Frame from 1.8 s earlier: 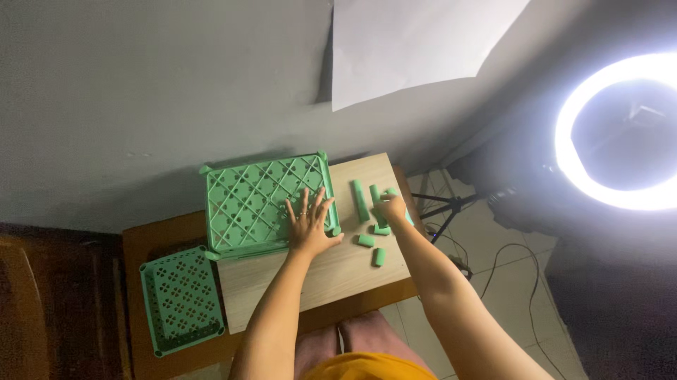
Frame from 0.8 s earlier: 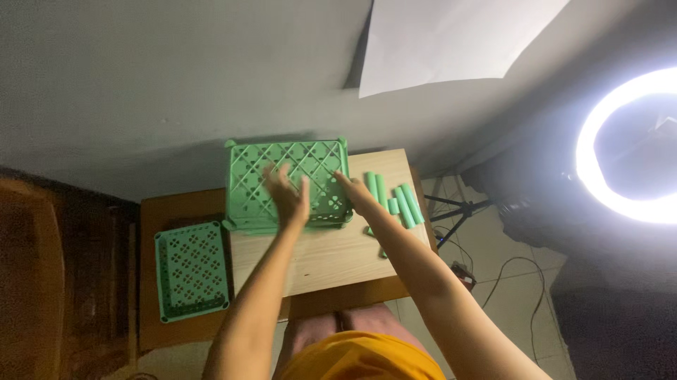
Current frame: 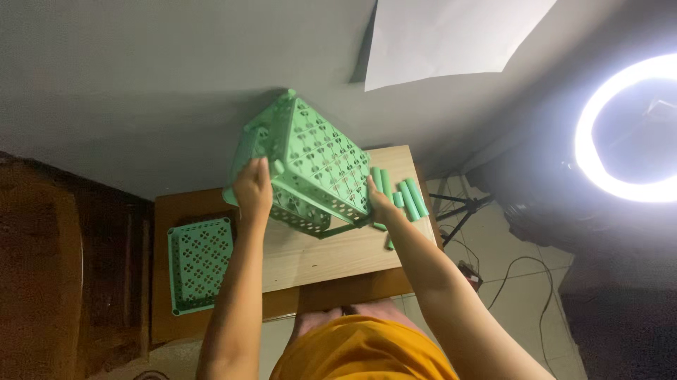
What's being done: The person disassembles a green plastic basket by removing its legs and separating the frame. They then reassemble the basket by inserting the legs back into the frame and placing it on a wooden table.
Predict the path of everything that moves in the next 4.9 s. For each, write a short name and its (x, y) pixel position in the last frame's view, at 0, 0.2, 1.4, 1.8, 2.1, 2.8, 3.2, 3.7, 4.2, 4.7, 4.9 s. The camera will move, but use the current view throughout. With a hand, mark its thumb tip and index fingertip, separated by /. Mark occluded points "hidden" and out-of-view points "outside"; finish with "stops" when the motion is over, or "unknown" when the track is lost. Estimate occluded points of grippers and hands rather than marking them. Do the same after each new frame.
green perforated basket tray: (320, 161) (331, 166) (357, 199) (346, 205) (349, 211) (350, 201) (323, 211) (327, 201) (329, 210) (308, 221) (303, 224)
green perforated basket tray: (264, 174) (273, 170) (308, 155) (301, 149) (303, 159) (298, 161) (281, 147) (313, 142) (324, 151) (311, 168) (306, 169)
long green plastic tube: hidden hidden hidden hidden hidden hidden hidden hidden (392, 156) (373, 167) (368, 162)
long green plastic tube: hidden hidden hidden hidden hidden hidden hidden hidden (272, 184) (254, 195) (250, 196)
left hand: (262, 164)/(263, 179) (288, 147)/(289, 170) (327, 133)/(318, 153) (331, 156)/(319, 173) (339, 181)/(322, 197) (363, 128)/(364, 135) (333, 112)/(325, 126) (325, 112)/(315, 131) (283, 152)/(266, 152) (380, 169)/(371, 161) (373, 174)/(369, 173)
right hand: (370, 176)/(357, 191) (364, 172)/(358, 186) (351, 151)/(352, 169) (344, 154)/(344, 162) (374, 139)/(374, 146) (359, 169)/(356, 167) (335, 186)/(336, 186) (356, 187)/(357, 183) (328, 217)/(340, 195) (320, 221)/(324, 209) (365, 202)/(366, 193)

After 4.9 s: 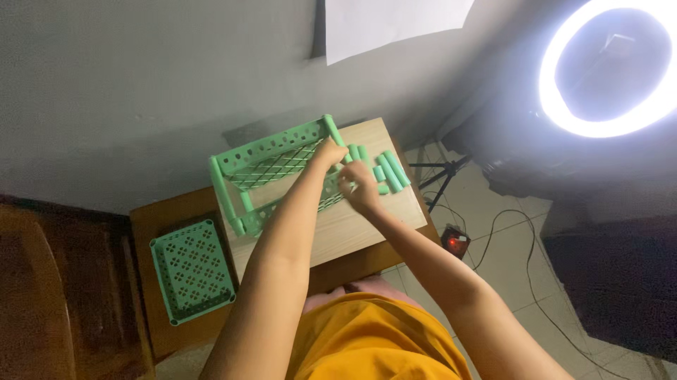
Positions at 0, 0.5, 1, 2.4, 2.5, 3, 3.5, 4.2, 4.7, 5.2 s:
green perforated basket tray: (280, 211) (286, 203) (300, 196) (291, 179) (292, 181) (320, 205) (310, 187) (314, 193) (324, 197) (327, 231)
green perforated basket tray: (275, 156) (267, 154) (255, 145) (274, 116) (274, 117) (248, 115) (245, 120) (277, 124) (290, 129) (290, 129)
long green plastic tube: (338, 140) (328, 133) (314, 131) (325, 107) (324, 108) (311, 114) (298, 120) (333, 135) (330, 125) (330, 125)
long green plastic tube: hidden hidden hidden hidden hidden (332, 152) (319, 145) (325, 160) (329, 171) (329, 171)
long green plastic tube: (223, 193) (216, 193) (196, 173) (230, 143) (231, 143) (205, 152) (205, 155) (233, 144) stops
long green plastic tube: (246, 202) (249, 197) hidden hidden hidden hidden hidden (263, 167) (265, 180) (265, 180)
left hand: (345, 152)/(342, 152) (339, 130)/(339, 139) (323, 111)/(321, 119) (335, 98)/(336, 111) (335, 100)/(336, 110) (297, 84)/(298, 93) (299, 92)/(303, 104) (337, 124)/(331, 128) (259, 170)/(263, 184) (283, 238)/(287, 235)
right hand: (340, 180)/(339, 171) (346, 149)/(339, 146) (346, 155)/(333, 151) (345, 131)/(335, 126) (345, 134)/(337, 127) (329, 185)/(325, 179) (339, 155)/(333, 165) (356, 157)/(347, 167) (375, 159)/(364, 164) (369, 201)/(361, 204)

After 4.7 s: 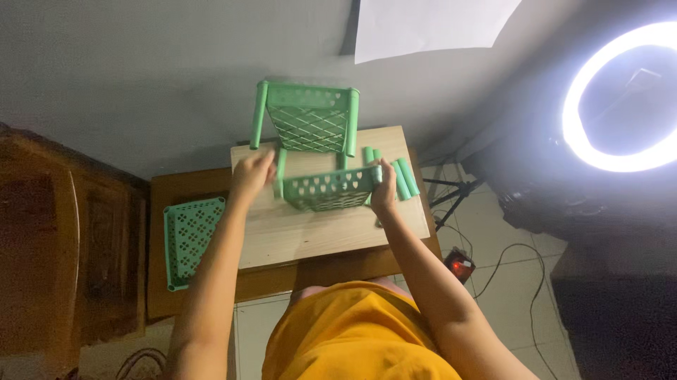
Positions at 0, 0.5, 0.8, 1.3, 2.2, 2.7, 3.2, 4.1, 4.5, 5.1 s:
green perforated basket tray: (330, 188) (328, 223) (309, 218) (252, 238) (195, 251) (202, 253) (207, 255) (197, 238) stops
green perforated basket tray: (308, 116) (308, 116) (308, 116) (308, 116) (308, 116) (308, 116) (308, 116) (308, 116) (308, 116) (329, 123)
long green plastic tube: (351, 132) (351, 132) (351, 132) (351, 132) (351, 132) (351, 132) (351, 132) (351, 132) (351, 132) (370, 137)
long green plastic tube: (258, 121) (258, 121) (258, 121) (258, 121) (258, 121) (258, 121) (258, 121) (258, 121) (258, 121) (266, 134)
left hand: (274, 153)/(275, 168) (286, 222)/(290, 222) (268, 236)/(268, 227) (215, 268)/(203, 257) (164, 283)/(151, 274) (174, 282)/(169, 275) (179, 285)/(172, 279) (121, 206)/(137, 180) (216, 104)/(240, 82) (322, 91)/(314, 74)
right hand: (386, 161)/(375, 164) (375, 201)/(367, 204) (352, 213)/(345, 222) (297, 245)/(294, 231) (222, 261)/(228, 251) (221, 260)/(230, 257) (220, 265)/(231, 261) (223, 192)/(226, 177) (345, 119)/(341, 102) (359, 103)/(366, 88)

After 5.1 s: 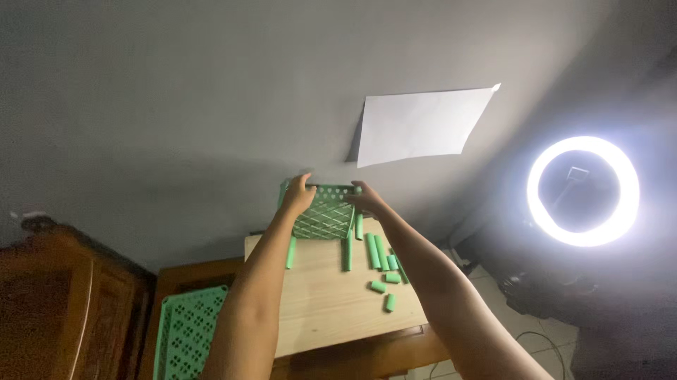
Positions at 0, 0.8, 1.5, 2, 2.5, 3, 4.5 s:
green perforated basket tray: (322, 211) (309, 220) (301, 224) (292, 228) (291, 239) (305, 231) (277, 255)
long green plastic tube: (359, 222) (356, 236) (352, 226) (377, 284) (368, 264) stops
long green plastic tube: (347, 253) (346, 258) (342, 259) (337, 261) (340, 263) (359, 242) (338, 243)
long green plastic tube: (264, 230) (272, 232) (268, 237) (258, 238) (258, 248) (243, 235) hidden
long green plastic tube: (291, 252) hidden hidden hidden hidden (305, 282) hidden
left hand: (315, 187)/(308, 173) (355, 197)/(343, 198) (354, 197)/(340, 204) (338, 191)/(325, 198) (341, 199)/(326, 210) (312, 189)/(298, 205) (324, 202)/(314, 203)
right hand: (347, 195)/(352, 182) (343, 204)/(349, 220) (340, 207)/(349, 221) (368, 269)/(372, 272) (365, 273)/(372, 263) (358, 253)/(367, 253) (340, 251)/(346, 256)

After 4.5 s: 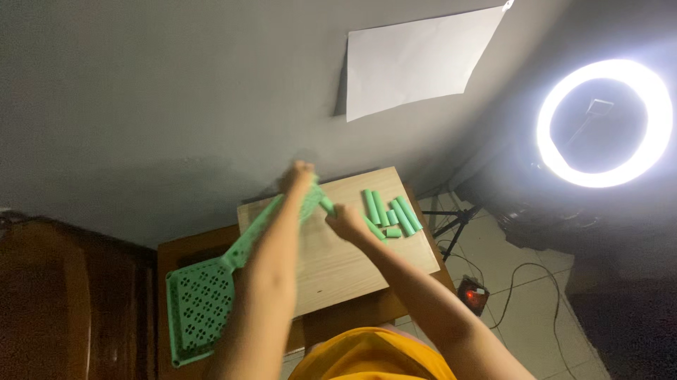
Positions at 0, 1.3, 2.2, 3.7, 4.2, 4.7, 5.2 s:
green perforated basket tray: (270, 224) (299, 214) (303, 236) (323, 190) (319, 198) (340, 190) (305, 186)
long green plastic tube: (329, 207) (317, 229) stops
long green plastic tube: hidden (313, 277) (364, 281) (352, 275) (336, 270) (366, 264) (390, 259)
left hand: (309, 165)/(300, 168) (287, 156)/(284, 170) (249, 187)/(253, 189) (324, 245)/(314, 244) (303, 230)/(308, 243) (307, 213)/(309, 223) (262, 208)/(265, 227)
right hand: (331, 216)/(338, 220) (356, 226)/(364, 221) (340, 275)/(350, 279) (328, 265)/(337, 273) (314, 267)/(317, 279) (319, 262)/(318, 257) (376, 247)/(378, 242)

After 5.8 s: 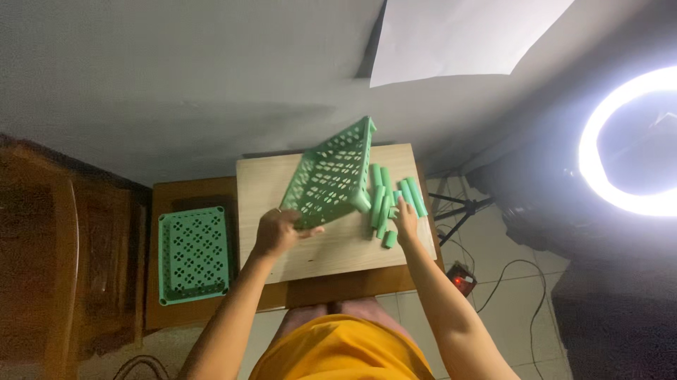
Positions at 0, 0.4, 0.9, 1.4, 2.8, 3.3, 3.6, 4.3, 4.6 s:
green perforated basket tray: (331, 177) (322, 198) (293, 214) (267, 225) (296, 215) (305, 208) (315, 203) stops
long green plastic tube: hidden hidden hidden (315, 192) (352, 202) stops
left hand: (321, 231)/(301, 224) (319, 256)/(305, 247) (264, 235)/(261, 236) (238, 245)/(235, 247) (271, 216)/(276, 212) (292, 223)/(270, 211) (298, 223)/(276, 205) (327, 251)/(313, 214) (329, 257)/(321, 220)
right hand: (400, 194)/(398, 194) (357, 214)/(350, 213) (339, 238)/(331, 229) (325, 221)/(313, 209) (307, 244)/(326, 221) (345, 263)/(355, 244) (379, 234)/(382, 233) (392, 224)/(396, 224) (381, 242)/(383, 237)

